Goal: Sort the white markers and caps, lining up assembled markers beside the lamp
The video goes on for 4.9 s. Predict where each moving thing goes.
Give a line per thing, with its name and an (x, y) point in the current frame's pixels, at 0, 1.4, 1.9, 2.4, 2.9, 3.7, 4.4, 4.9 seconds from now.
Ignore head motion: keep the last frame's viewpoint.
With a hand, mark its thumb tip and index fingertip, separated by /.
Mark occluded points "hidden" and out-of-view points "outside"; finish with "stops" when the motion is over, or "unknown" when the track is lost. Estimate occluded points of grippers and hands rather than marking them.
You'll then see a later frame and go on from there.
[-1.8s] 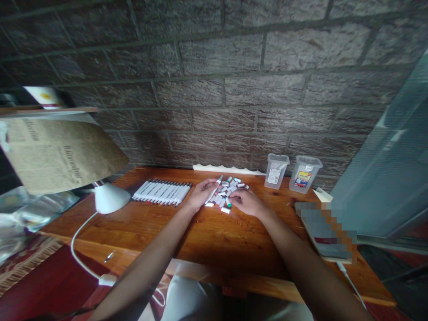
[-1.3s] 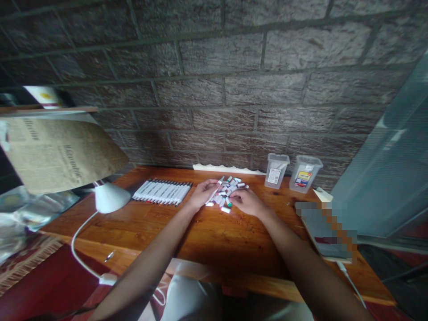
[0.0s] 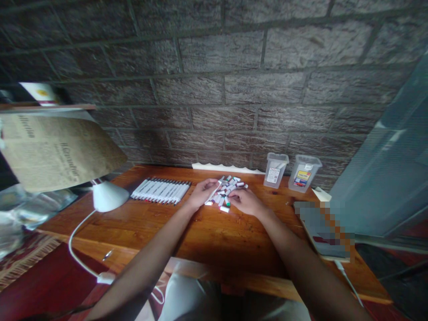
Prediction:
white marker: (213, 192) (213, 191) (207, 184) (215, 186) (217, 185) (220, 184) stops
left hand: (221, 186)/(220, 184) (219, 183)/(218, 183) (211, 180)/(208, 174) (215, 182)/(214, 178) (219, 186)/(217, 183) (215, 180)/(216, 179) (214, 179)/(214, 179) (218, 182)/(219, 183)
right hand: (229, 200)/(228, 201) (230, 199)/(228, 201) (229, 199)/(228, 201) (224, 193)/(222, 193) (222, 198)/(220, 199) (226, 193)/(228, 182) (225, 193)/(225, 188) (228, 191)/(225, 191)

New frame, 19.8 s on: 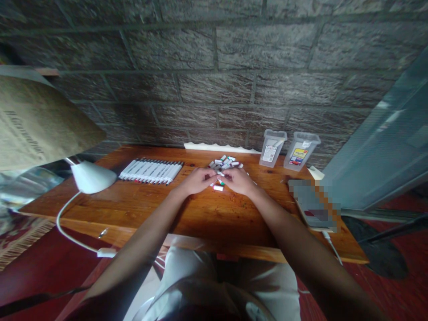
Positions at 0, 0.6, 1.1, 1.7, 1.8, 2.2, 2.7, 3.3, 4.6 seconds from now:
white marker: (217, 171) (217, 172) (218, 172) (215, 171) (215, 172) (213, 169) (205, 170) (203, 169) (201, 167)
left hand: (220, 178)/(215, 184) (220, 178)/(215, 185) (219, 178)/(215, 185) (217, 176)/(211, 184) (217, 176)/(211, 184) (214, 171)/(212, 176) (202, 168)/(195, 174) (199, 164)/(203, 165) (202, 166)/(206, 165)
right hand: (219, 177)/(223, 182) (219, 177)/(224, 183) (219, 177)/(224, 183) (219, 177)/(220, 180) (219, 176)/(219, 179) (220, 177)/(217, 179) (221, 173)/(218, 175) (223, 170)/(220, 172) (222, 175)/(218, 177)

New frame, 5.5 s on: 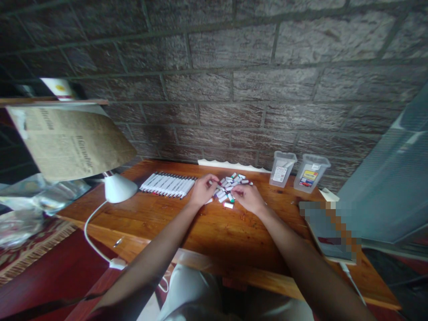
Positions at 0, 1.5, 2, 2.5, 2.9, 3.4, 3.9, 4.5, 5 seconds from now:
left hand: (215, 183)/(219, 182) (217, 184)/(221, 184) (217, 184)/(221, 184) (216, 184)/(220, 183) (217, 184)/(221, 183) (218, 185)/(221, 185) (220, 186)/(223, 187) (222, 190)/(226, 192) (223, 191)/(227, 192)

